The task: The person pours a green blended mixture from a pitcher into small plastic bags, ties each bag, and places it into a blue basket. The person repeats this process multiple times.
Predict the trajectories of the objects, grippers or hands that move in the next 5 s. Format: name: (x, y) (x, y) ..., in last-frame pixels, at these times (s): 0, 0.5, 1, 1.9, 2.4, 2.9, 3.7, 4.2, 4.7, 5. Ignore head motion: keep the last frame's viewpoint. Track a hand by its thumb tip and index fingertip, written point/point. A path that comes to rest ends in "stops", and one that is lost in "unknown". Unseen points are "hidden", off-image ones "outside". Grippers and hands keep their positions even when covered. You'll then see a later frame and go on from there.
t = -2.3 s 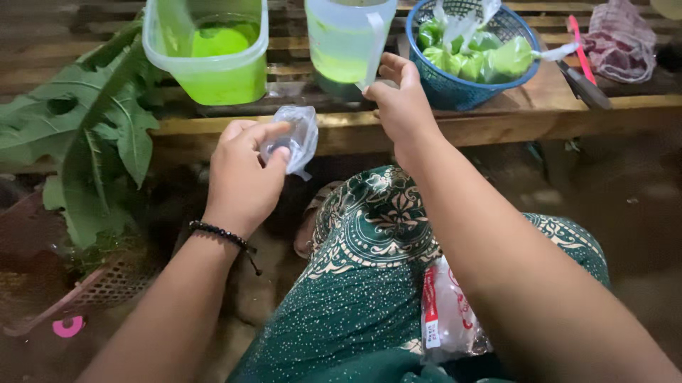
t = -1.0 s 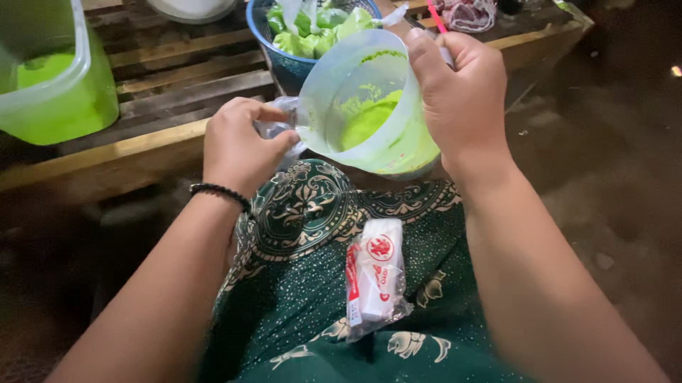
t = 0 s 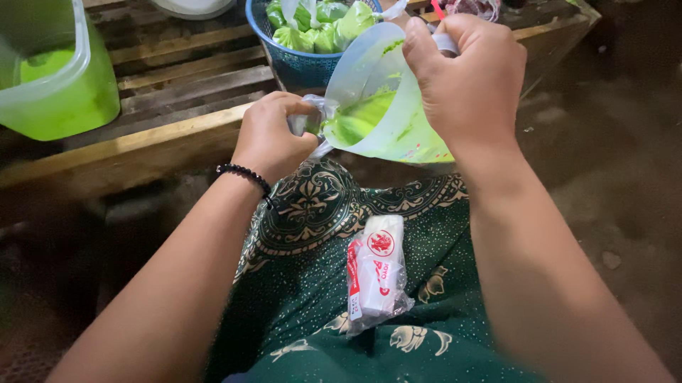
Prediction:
translucent plastic pitcher: (386, 100) (372, 94) (337, 95) (307, 99) (303, 92) (297, 90) (283, 84) (284, 84) (288, 86) (282, 94)
small clear plastic bag: (310, 123) (301, 122) (283, 125) (267, 137) (265, 140) (264, 142) (261, 148) (259, 148) (258, 148) (244, 149)
left hand: (309, 137)/(310, 111) (300, 132)/(301, 107) (280, 133)/(282, 108) (257, 139)/(261, 116) (256, 141)/(259, 118) (255, 141)/(257, 117) (251, 146)/(257, 122) (249, 146)/(257, 123) (247, 143)/(252, 118) (233, 138)/(237, 111)
right hand: (411, 32)/(433, 60) (400, 16)/(420, 48) (363, 24)/(383, 44) (332, 24)/(366, 52) (327, 15)/(361, 46) (318, 11)/(352, 39) (303, 3)/(349, 33) (303, 2)/(344, 30) (316, 7)/(355, 34) (337, 10)/(328, 44)

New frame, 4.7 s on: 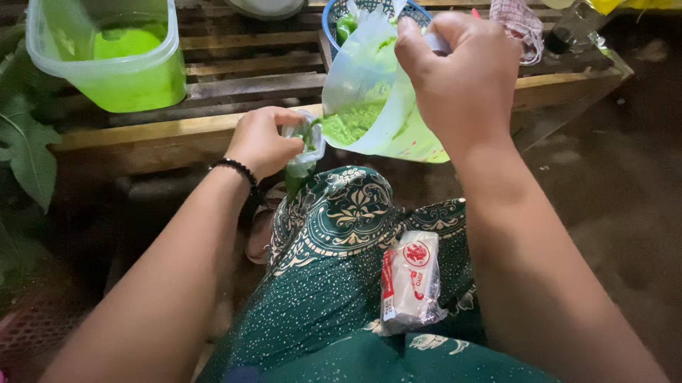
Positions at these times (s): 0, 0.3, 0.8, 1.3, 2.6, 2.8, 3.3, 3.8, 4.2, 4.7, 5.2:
translucent plastic pitcher: (378, 98) (365, 104) (289, 39) stops
small clear plastic bag: (304, 149) (291, 148) (239, 162) (250, 159) (412, 190) (419, 192) (392, 192) (374, 189) (374, 181) (368, 173) (370, 195)
left hand: (295, 143)/(303, 120) (285, 136)/(290, 112) (230, 157)/(233, 130) (240, 158)/(246, 121) (404, 134)/(396, 144) (413, 149)/(412, 134) (375, 126)/(373, 108) (394, 94)/(375, 53) (395, 191)/(394, 180) (390, 142)/(379, 158) (380, 114)/(380, 148)
right hand: (406, 31)/(433, 59) (420, 36)/(402, 64) (348, 37)/(326, 57) (343, 63)/(350, 67) (451, 136)/(441, 136) (453, 134)/(446, 135) (402, 157)/(416, 111) (385, 162)/(366, 151) (392, 143)/(368, 119) (448, 100)/(445, 84) (444, 116)/(433, 100)

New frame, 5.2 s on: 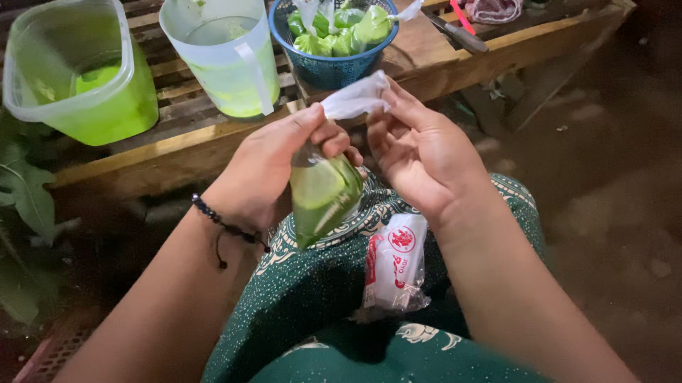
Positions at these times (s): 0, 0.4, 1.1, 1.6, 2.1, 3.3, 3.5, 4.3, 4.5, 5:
small clear plastic bag: (325, 185) (307, 206) (261, 206) (355, 159) (297, 140) (272, 229) (288, 235) (301, 224) (304, 223) (307, 226)
left hand: (311, 103)/(318, 137) (301, 130)/(311, 153) (246, 192)/(247, 185) (273, 129)/(298, 135) (254, 144)/(267, 148) (250, 203)/(260, 202) (264, 208)/(271, 208) (280, 201)/(289, 194) (291, 200)/(297, 193) (303, 205)/(308, 196)
right hand: (391, 92)/(380, 77) (331, 117)/(315, 130) (278, 118)/(275, 125) (328, 126)/(313, 127) (305, 175)/(293, 159) (279, 204)/(252, 202) (278, 206)/(269, 199) (295, 194)/(288, 191) (293, 193)/(292, 192) (297, 191)/(299, 197)

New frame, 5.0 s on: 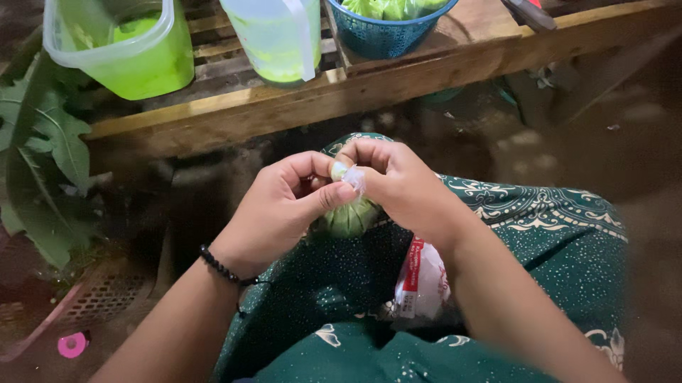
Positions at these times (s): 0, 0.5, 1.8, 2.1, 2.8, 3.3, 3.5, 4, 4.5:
small clear plastic bag: (347, 211) (341, 210) (360, 227) (363, 220) (364, 223) (393, 193) (408, 147) (408, 25) (379, 10)
left hand: (347, 189)/(350, 180) (338, 174)/(337, 169) (350, 196)/(350, 185) (352, 193)/(353, 183) (363, 185)/(357, 182) (377, 149)/(381, 143) (360, 98)/(366, 102) (354, 8)/(374, 2) outside/(346, 0)
right hand: (342, 173)/(342, 179) (342, 175)/(351, 172) (362, 191)/(366, 190) (367, 175)/(359, 179) (373, 156)/(368, 166) (418, 121)/(407, 139) (469, 116)/(433, 124) (496, 38)/(446, 38) (460, 21)/(423, 29)

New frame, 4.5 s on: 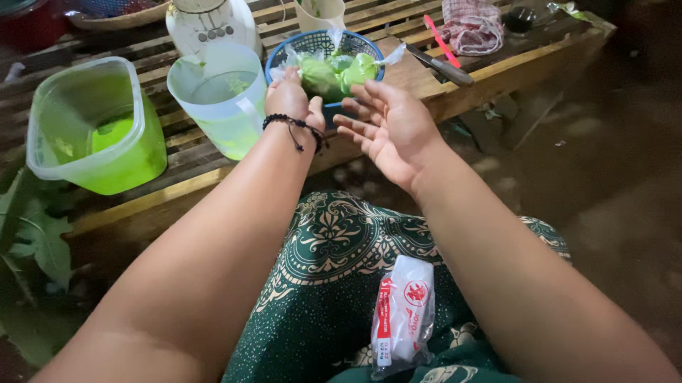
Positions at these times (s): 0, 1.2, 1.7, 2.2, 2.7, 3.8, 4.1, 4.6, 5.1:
red-labelled pack of plastic bags: (403, 315) (393, 308) (350, 293) (326, 274) (338, 269) (342, 272) (341, 272) (342, 283) (330, 288)
small clear plastic bag: hidden hidden hidden hidden hidden hidden (367, 206) (366, 221) (344, 216)
left hand: (291, 71)/(290, 72) (360, 223)/(368, 205) (381, 263)/(361, 193) (352, 266)/(338, 190) (355, 246)/(350, 209) (375, 272)/(355, 185) (367, 254)/(365, 215) (349, 229)/(355, 229) (323, 204)/(343, 217)
right hand: (375, 83)/(351, 91) (398, 271)/(390, 244) (382, 239)/(378, 235) (367, 206)/(361, 198) (370, 214)/(374, 209) (366, 237)/(370, 230) (376, 208)/(382, 208) (373, 205)/(376, 213) (358, 224)/(366, 223)

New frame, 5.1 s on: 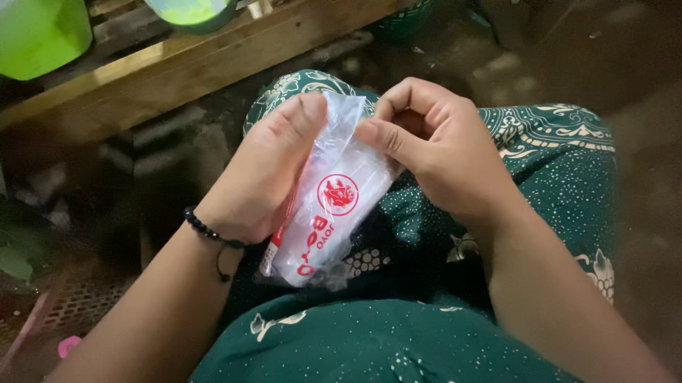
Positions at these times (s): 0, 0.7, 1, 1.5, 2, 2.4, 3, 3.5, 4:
red-labelled pack of plastic bags: (323, 211) (330, 228) (331, 228) (331, 229) (332, 236) (327, 243) (329, 245) (338, 247) (338, 247)
small clear plastic bag: (343, 119) (343, 129) (340, 130) (340, 123) (330, 114) (282, 123) (260, 120) (287, 116) (321, 116)
left hand: (314, 100)/(341, 120) (345, 133)/(357, 125) (298, 97)/(328, 113) (314, 114)/(342, 121) (287, 91)/(313, 102) (209, 73)/(243, 78) (152, 80)/(190, 91) (184, 97)/(194, 97) (233, 126)/(247, 116)
right hand: (361, 130)/(372, 131) (365, 113)/(357, 124) (358, 120)/(350, 132) (377, 102)/(376, 108) (339, 166)/(329, 126) (331, 183)/(329, 177) (339, 164)/(333, 180) (386, 90)/(376, 105) (427, 79)/(423, 80)

